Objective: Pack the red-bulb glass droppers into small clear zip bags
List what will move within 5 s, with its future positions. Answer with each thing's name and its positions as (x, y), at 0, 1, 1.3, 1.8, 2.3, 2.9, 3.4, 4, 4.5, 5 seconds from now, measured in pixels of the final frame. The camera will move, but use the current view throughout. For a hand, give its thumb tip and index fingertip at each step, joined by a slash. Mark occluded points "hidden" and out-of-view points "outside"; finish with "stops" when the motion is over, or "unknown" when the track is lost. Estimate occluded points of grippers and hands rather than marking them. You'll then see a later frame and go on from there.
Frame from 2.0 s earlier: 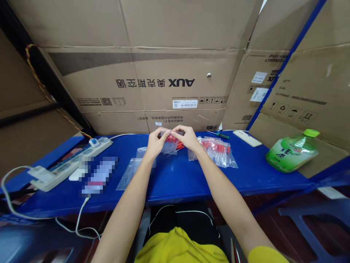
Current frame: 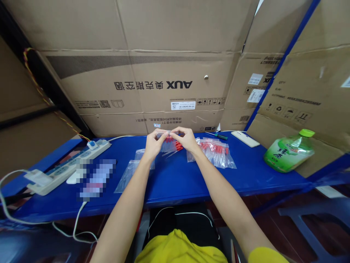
clear zip bag of red-bulb droppers: (168, 142) (170, 141) (168, 144) (168, 145) (172, 144) (194, 148) (198, 147) stops
small clear zip bag: (141, 156) (141, 156) (141, 156) (141, 156) (141, 156) (148, 161) (153, 154) (156, 134) (159, 135) (163, 136)
left hand: (169, 133)/(168, 134) (166, 131)/(165, 133) (168, 132)/(167, 135) (169, 133)/(168, 137) (160, 130)/(161, 131) (146, 151)/(141, 150) (152, 141)/(153, 142) (165, 134)/(164, 138) (165, 136)/(165, 144) (167, 139)/(167, 144)
right hand: (170, 134)/(171, 135) (172, 132)/(174, 133) (169, 135)/(171, 136) (169, 135)/(170, 137) (176, 130)/(179, 134) (195, 125)/(193, 126) (160, 144)/(161, 138) (166, 136)/(167, 137) (165, 136)/(170, 139) (174, 137)/(175, 133)

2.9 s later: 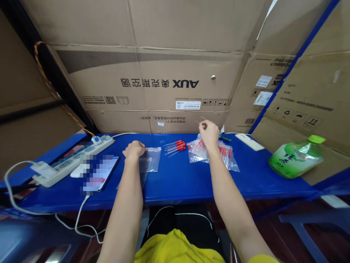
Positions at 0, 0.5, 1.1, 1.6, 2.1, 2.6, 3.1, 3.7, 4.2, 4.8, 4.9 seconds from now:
small clear zip bag: (150, 159) (156, 152) (160, 133) (163, 134) (167, 135) (171, 133) (166, 131) (154, 135) (140, 137) (154, 135) (155, 135)
red-bulb glass dropper: hidden hidden hidden hidden hidden hidden hidden hidden (173, 139) (160, 140) (160, 139)
left hand: (148, 149)/(143, 148) (156, 139)/(156, 140) (169, 133)/(168, 137) (169, 135)/(168, 143) (170, 138)/(170, 143) (174, 139)/(171, 144) (165, 127)/(175, 129) (154, 130)/(156, 130) (141, 130)/(145, 132) (159, 131)/(162, 131) (161, 132)/(162, 130)
right hand: (199, 125)/(197, 126) (164, 143)/(164, 137) (170, 135)/(171, 136) (169, 135)/(173, 138) (177, 137)/(179, 133) (179, 140)/(177, 133) (172, 135)/(176, 130) (183, 150)/(182, 146) (181, 140)/(180, 139) (165, 143)/(163, 143) (166, 142)/(164, 143)

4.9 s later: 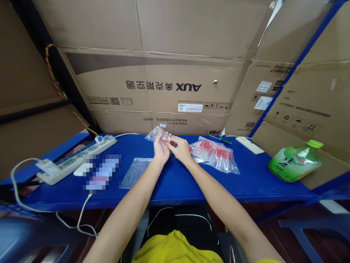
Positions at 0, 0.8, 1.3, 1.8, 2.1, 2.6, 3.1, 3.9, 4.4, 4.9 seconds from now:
small clear zip bag: (158, 136) (150, 136) (143, 137) (157, 135) (156, 136) (159, 135) (152, 138) (143, 136) (159, 136) (159, 136)
red-bulb glass dropper: (162, 140) (152, 137) (147, 138) hidden hidden hidden hidden hidden hidden hidden
red-bulb glass dropper: hidden (179, 144) (174, 135) (166, 138) (166, 138) (162, 138) hidden hidden hidden hidden
red-bulb glass dropper: hidden hidden hidden hidden hidden hidden (171, 169) (172, 148) (164, 140) (162, 139)
left hand: (163, 133)/(164, 131) (153, 132)/(153, 131) (144, 132)/(145, 131) (161, 133)/(161, 130) (161, 133)/(162, 130) (164, 133)/(165, 130) (156, 135)/(155, 133) (146, 133)/(145, 130) (161, 134)/(163, 130) (162, 134)/(165, 130)
right hand: (168, 144)/(166, 144) (187, 145)/(185, 143) (182, 137)/(183, 136) (170, 142)/(168, 141) (171, 140)/(170, 140) (171, 141)/(168, 142) (176, 173)/(180, 168) (177, 152)/(176, 151) (168, 147)/(167, 145) (169, 145)/(168, 144)

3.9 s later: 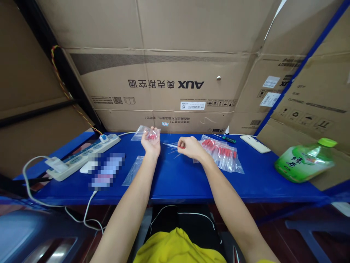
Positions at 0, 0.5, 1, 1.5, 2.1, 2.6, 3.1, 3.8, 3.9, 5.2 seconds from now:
small clear zip bag: (145, 134) (161, 134) (161, 134) (163, 134) (156, 135) (152, 135) (150, 135) (149, 135) (152, 135) (168, 137)
red-bulb glass dropper: (174, 146) (165, 138) (164, 137) (165, 137) hidden hidden hidden hidden hidden hidden
red-bulb glass dropper: hidden hidden hidden hidden (182, 153) (182, 153) (181, 153) (177, 138) (175, 138) (170, 139)
left hand: (148, 131)/(147, 129) (163, 132)/(165, 128) (164, 133)/(167, 128) (167, 133)/(169, 128) (160, 133)/(159, 129) (155, 133)/(156, 128) (153, 132)/(154, 127) (153, 132)/(153, 127) (156, 132)/(156, 128) (172, 135)/(175, 131)
right hand: (179, 150)/(178, 150) (170, 145)/(169, 143) (171, 143)/(170, 143) (172, 144)/(170, 144) (191, 148)/(188, 146) (188, 148)/(187, 149) (188, 150)/(186, 149) (185, 141)/(183, 140) (183, 142)/(180, 141) (175, 142)/(179, 136)

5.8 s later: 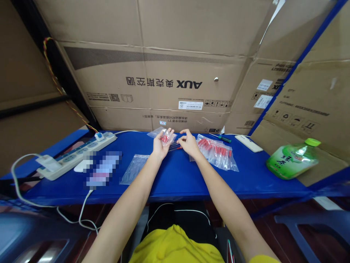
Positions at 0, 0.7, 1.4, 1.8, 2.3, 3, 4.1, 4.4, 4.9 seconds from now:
small clear zip bag: (162, 136) (154, 134) (156, 135) (162, 135) (163, 135) (178, 135) (178, 141) stops
red-bulb glass dropper: (176, 149) (177, 145) (164, 138) (164, 137) (164, 136) hidden hidden hidden hidden
left hand: (165, 132)/(166, 129) (153, 130)/(156, 126) (156, 131)/(159, 127) (164, 133)/(169, 126) (165, 133)/(170, 127) (165, 127)/(170, 141) (175, 129)/(173, 129) (176, 130)/(175, 133) (179, 133)/(178, 136)
right hand: (180, 141)/(179, 136) (183, 144)/(180, 143) (171, 141)/(169, 141) (172, 140)/(171, 141) (174, 140)/(170, 139) (187, 127)/(188, 130) (180, 132)/(181, 134) (182, 131)/(182, 133) (179, 136)/(180, 136)

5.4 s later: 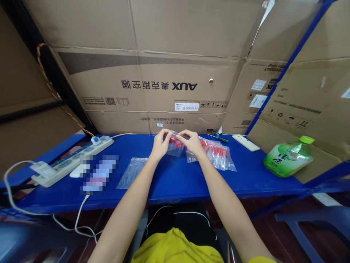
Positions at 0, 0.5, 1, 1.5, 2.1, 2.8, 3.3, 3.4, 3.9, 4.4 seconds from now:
small clear zip bag: (176, 145) (175, 143) (176, 142) (176, 143) (177, 147) (181, 148) (199, 159) (199, 160) (200, 158) (200, 158)
small clear zip bag: (131, 173) (131, 173) (131, 173) (131, 173) (131, 173) (131, 173) (131, 173) (131, 173) (131, 175) (169, 127)
left hand: (173, 133)/(172, 136) (173, 132)/(172, 135) (174, 133)/(173, 134) (174, 133)/(173, 134) (177, 136)/(176, 137) (174, 135)/(173, 139) (152, 160)/(150, 156) (149, 167)/(147, 164) (146, 164)/(148, 161) (177, 128)/(175, 129)
right hand: (176, 136)/(177, 137) (177, 135)/(177, 136) (178, 134)/(178, 135) (179, 134)/(179, 137) (176, 136)/(178, 139) (179, 135)/(180, 138) (206, 145)/(206, 147) (207, 144)/(206, 145) (151, 147)/(155, 149) (176, 128)/(174, 130)

